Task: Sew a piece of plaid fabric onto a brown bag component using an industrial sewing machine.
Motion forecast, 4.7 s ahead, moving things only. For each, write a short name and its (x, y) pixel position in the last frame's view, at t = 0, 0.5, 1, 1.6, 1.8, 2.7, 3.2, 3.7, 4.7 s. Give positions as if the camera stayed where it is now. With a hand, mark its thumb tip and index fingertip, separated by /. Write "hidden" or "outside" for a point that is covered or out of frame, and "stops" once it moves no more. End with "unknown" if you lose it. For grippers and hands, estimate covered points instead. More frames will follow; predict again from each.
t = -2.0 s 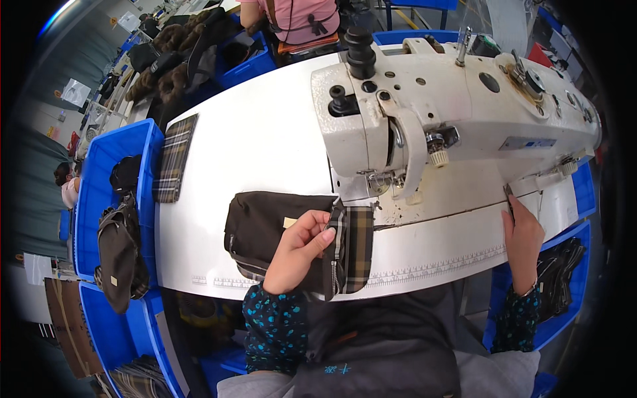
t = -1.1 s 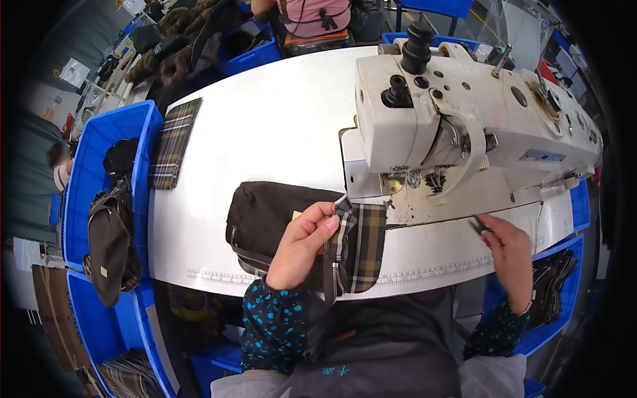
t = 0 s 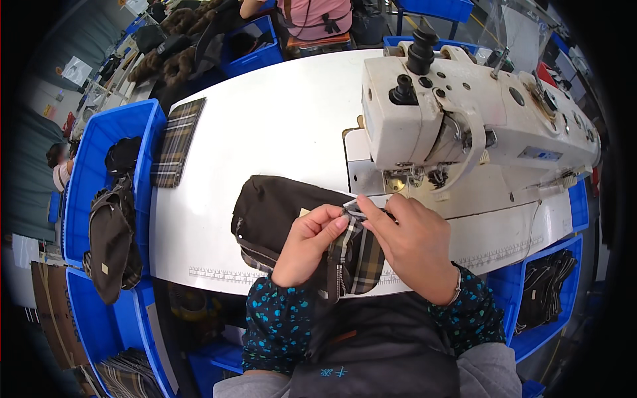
red-handled thread snips: (358, 214) (356, 215) (357, 214) (356, 221) (355, 221) (374, 223) (404, 229) (379, 235) (453, 208)
left hand: (343, 219)/(353, 218) (348, 221)/(352, 217) (359, 237)/(352, 219) (359, 239)/(353, 217) (358, 240)/(351, 217) (361, 243)/(357, 219) (361, 241)/(359, 221) (357, 238)/(359, 237) (362, 232)/(356, 214)
right hand: (381, 228)/(366, 201) (378, 230)/(366, 203) (377, 230)/(363, 205) (368, 233)/(359, 209) (364, 232)/(357, 209) (373, 237)/(364, 214) (380, 239)/(391, 239) (369, 242)/(379, 234) (444, 210)/(454, 194)

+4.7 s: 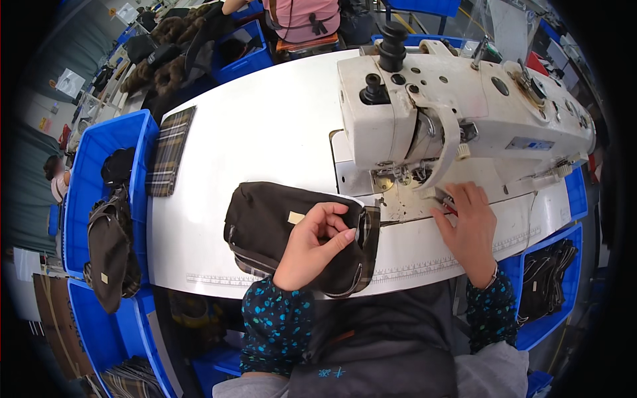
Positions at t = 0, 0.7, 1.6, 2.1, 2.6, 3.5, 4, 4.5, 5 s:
brown zippered bag piece with plaid panel: (297, 236) (302, 237) (312, 235) (314, 232) (318, 236) stops
red-handled thread snips: (446, 204) (478, 188) stops
left hand: (353, 233)/(347, 214) (346, 210)/(339, 191) (345, 197)/(347, 190) (340, 195)/(337, 185) (359, 208)/(360, 196) (362, 206)/(359, 196) (359, 205)/(351, 188) (360, 202)/(343, 184) (358, 194)/(340, 186)
right hand: (436, 207)/(445, 190) (377, 238)/(365, 224) (373, 244)/(369, 241) (374, 256)/(373, 249) (375, 271)/(375, 257) (372, 276)/(370, 258) (372, 276)/(373, 258) (376, 280)/(380, 264) (377, 270)/(377, 256)

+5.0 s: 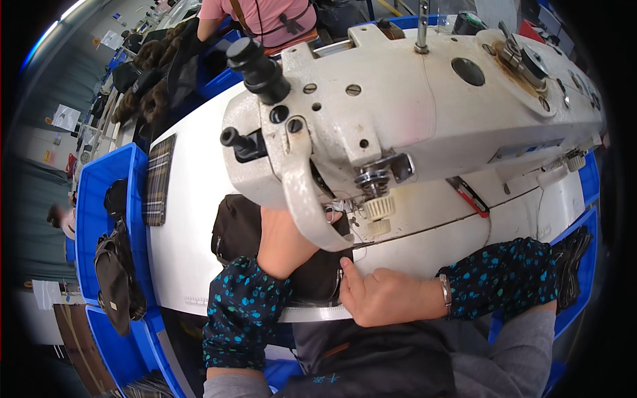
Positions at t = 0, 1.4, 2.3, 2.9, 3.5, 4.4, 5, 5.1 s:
brown zippered bag piece with plaid panel: (295, 259) (285, 235) (283, 238) (288, 238) (286, 232) (280, 232) (283, 242) (284, 245)
left hand: (333, 211)/(314, 204) (328, 244)/(322, 208) (302, 232)/(311, 218) (299, 220)/(303, 213) (335, 243)/(330, 220) (326, 244)/(340, 224) (291, 212)/(287, 197) (279, 212)/(277, 195)
right hand: (358, 290)/(357, 276) (366, 264)/(361, 250) (364, 270)/(374, 266) (367, 230)/(374, 225) (354, 218)/(365, 215) (374, 254)/(378, 252) (367, 256)/(375, 255) (365, 255)/(373, 254)

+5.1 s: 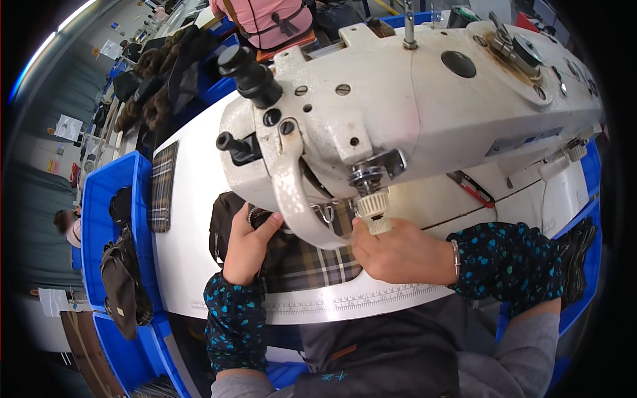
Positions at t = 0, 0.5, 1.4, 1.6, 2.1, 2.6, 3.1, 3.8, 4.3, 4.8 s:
brown zippered bag piece with plaid panel: (289, 247) (296, 249) (289, 241) (300, 255) (298, 256) (296, 252) (300, 261) (301, 262) (299, 260) (297, 245)
left hand: (283, 214)/(280, 197) (294, 233)/(288, 211) (332, 269)/(328, 245) (326, 232)/(329, 211) (340, 223)/(334, 209) (323, 204)/(316, 194) (343, 222)/(334, 213) (340, 213)/(328, 201) (342, 207)/(325, 202) (341, 200)/(335, 178)
right hand: (370, 255)/(378, 254) (350, 237)/(366, 219) (363, 240)/(348, 227) (366, 239)/(350, 224) (366, 234)/(356, 228) (366, 252)/(366, 242) (366, 275)/(363, 260) (367, 268)/(360, 249) (368, 269)/(358, 251) (372, 255)/(356, 236)

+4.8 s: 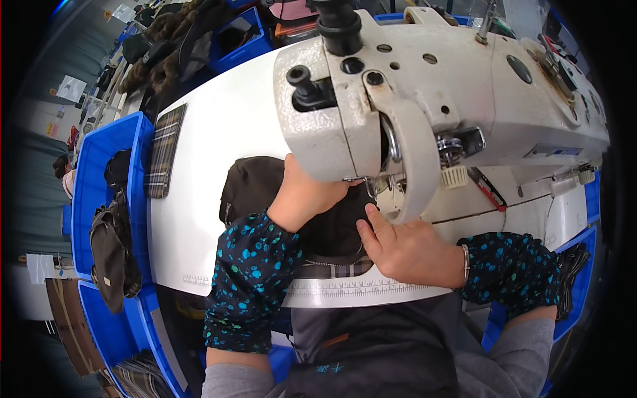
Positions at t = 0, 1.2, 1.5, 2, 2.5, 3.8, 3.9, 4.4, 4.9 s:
brown zippered bag piece with plaid panel: (307, 224) (294, 212) (297, 216) (291, 219) (295, 207) (287, 189) (287, 186) (284, 193) (284, 196)
left hand: (357, 182)/(353, 159) (342, 235)/(358, 213) (330, 209)/(335, 200) (347, 246)/(361, 224) (354, 237)/(369, 214) (350, 216)/(363, 191) (350, 211)/(362, 188) (343, 219)/(353, 201) (347, 217)/(360, 197)
right hand: (383, 242)/(370, 221) (387, 254)/(384, 241) (382, 265)/(375, 244) (380, 271)/(378, 248) (370, 268)/(377, 238) (380, 244)/(368, 221) (382, 238)/(368, 215) (380, 240)/(360, 218) (378, 242)/(358, 219)

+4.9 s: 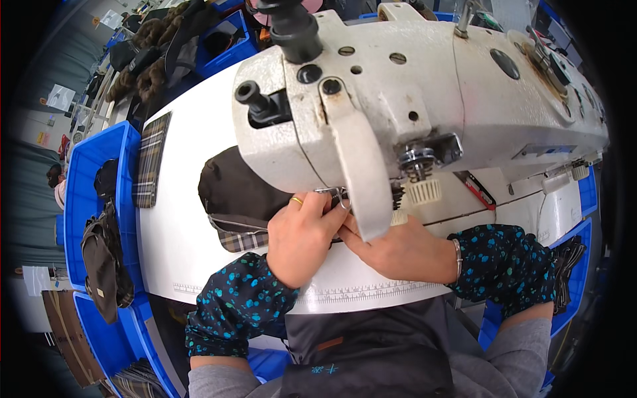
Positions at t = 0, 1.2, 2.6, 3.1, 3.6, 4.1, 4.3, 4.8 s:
brown zippered bag piece with plaid panel: (267, 204) (289, 255) (292, 258) (302, 257) (308, 258) (303, 247) stops
left hand: (331, 222)/(344, 202) (330, 217)/(334, 199) (329, 227)/(334, 209) (342, 225)/(332, 221) (325, 201)/(317, 195) (252, 206)/(254, 193) (314, 254)/(335, 234) (343, 297)/(355, 251)
right hand: (364, 246)/(342, 224) (359, 232)/(359, 227) (347, 275)/(346, 242) (366, 256)/(364, 239) (358, 234)/(352, 219) (357, 287)/(366, 282) (359, 293)/(369, 286) (364, 291)/(373, 285)

